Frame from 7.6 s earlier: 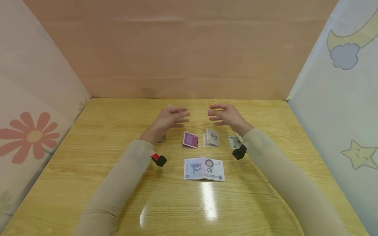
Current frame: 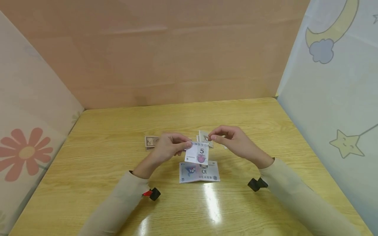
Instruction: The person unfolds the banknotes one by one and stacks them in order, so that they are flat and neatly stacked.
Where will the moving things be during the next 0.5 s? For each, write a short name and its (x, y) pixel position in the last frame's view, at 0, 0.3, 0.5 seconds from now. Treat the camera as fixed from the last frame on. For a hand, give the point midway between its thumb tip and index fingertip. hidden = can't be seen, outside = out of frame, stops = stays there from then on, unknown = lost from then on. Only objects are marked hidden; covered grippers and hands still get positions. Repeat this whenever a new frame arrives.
right hand: (213, 139) (201, 143) (204, 143)

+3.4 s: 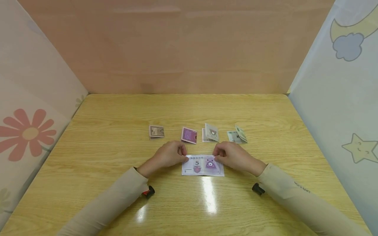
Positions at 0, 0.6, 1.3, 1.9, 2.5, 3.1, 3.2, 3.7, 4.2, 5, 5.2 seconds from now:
purple 5 banknote: (203, 165) (203, 167) (228, 169) stops
left hand: (189, 160) (189, 160) (191, 155) (213, 147) (241, 141) (264, 138) (262, 137) (246, 134) (242, 142) stops
right hand: (218, 160) (219, 160) (230, 155) (255, 147) (275, 139) (279, 138) (279, 139) (275, 139) (269, 137) (256, 132) (252, 132)

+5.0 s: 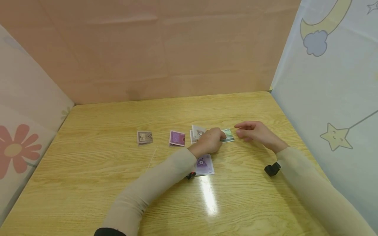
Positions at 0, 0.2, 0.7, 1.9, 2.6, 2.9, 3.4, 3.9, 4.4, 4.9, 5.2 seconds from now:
green banknote: (227, 135) (228, 135) (228, 136) (228, 136) (227, 133) (228, 134) (225, 135) (219, 137) (215, 140) (208, 138) (204, 138)
left hand: (227, 141) (226, 141) (225, 141) (228, 141) (221, 128) (223, 128) (222, 130) (215, 131) (211, 133) (199, 131) (193, 132)
right hand: (240, 130) (237, 129) (234, 130) (237, 130) (240, 126) (240, 127) (238, 129) (237, 124) (222, 124) (225, 129) (223, 133)

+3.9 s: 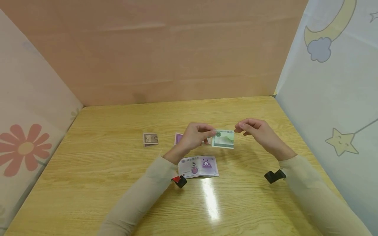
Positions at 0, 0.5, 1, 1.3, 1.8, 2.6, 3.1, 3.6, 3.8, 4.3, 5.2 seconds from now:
green banknote: (223, 139) (219, 143) (212, 140) (209, 141) (204, 146) (198, 163) (197, 165) stops
left hand: (220, 133) (215, 136) (204, 134) (198, 135) (190, 142) (184, 160) (184, 164) (183, 162) (183, 161) (183, 159) (206, 131)
right hand: (241, 127) (227, 126) (229, 131) (227, 136) (221, 140) (212, 156) (211, 159) (211, 161) (211, 161) (215, 157) (233, 129)

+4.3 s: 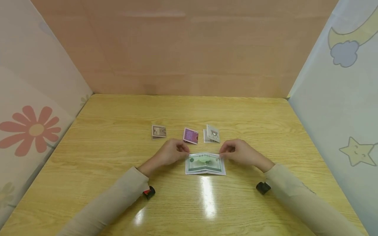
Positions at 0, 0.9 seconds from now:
left hand: (191, 155) (218, 129)
right hand: (224, 156) (245, 129)

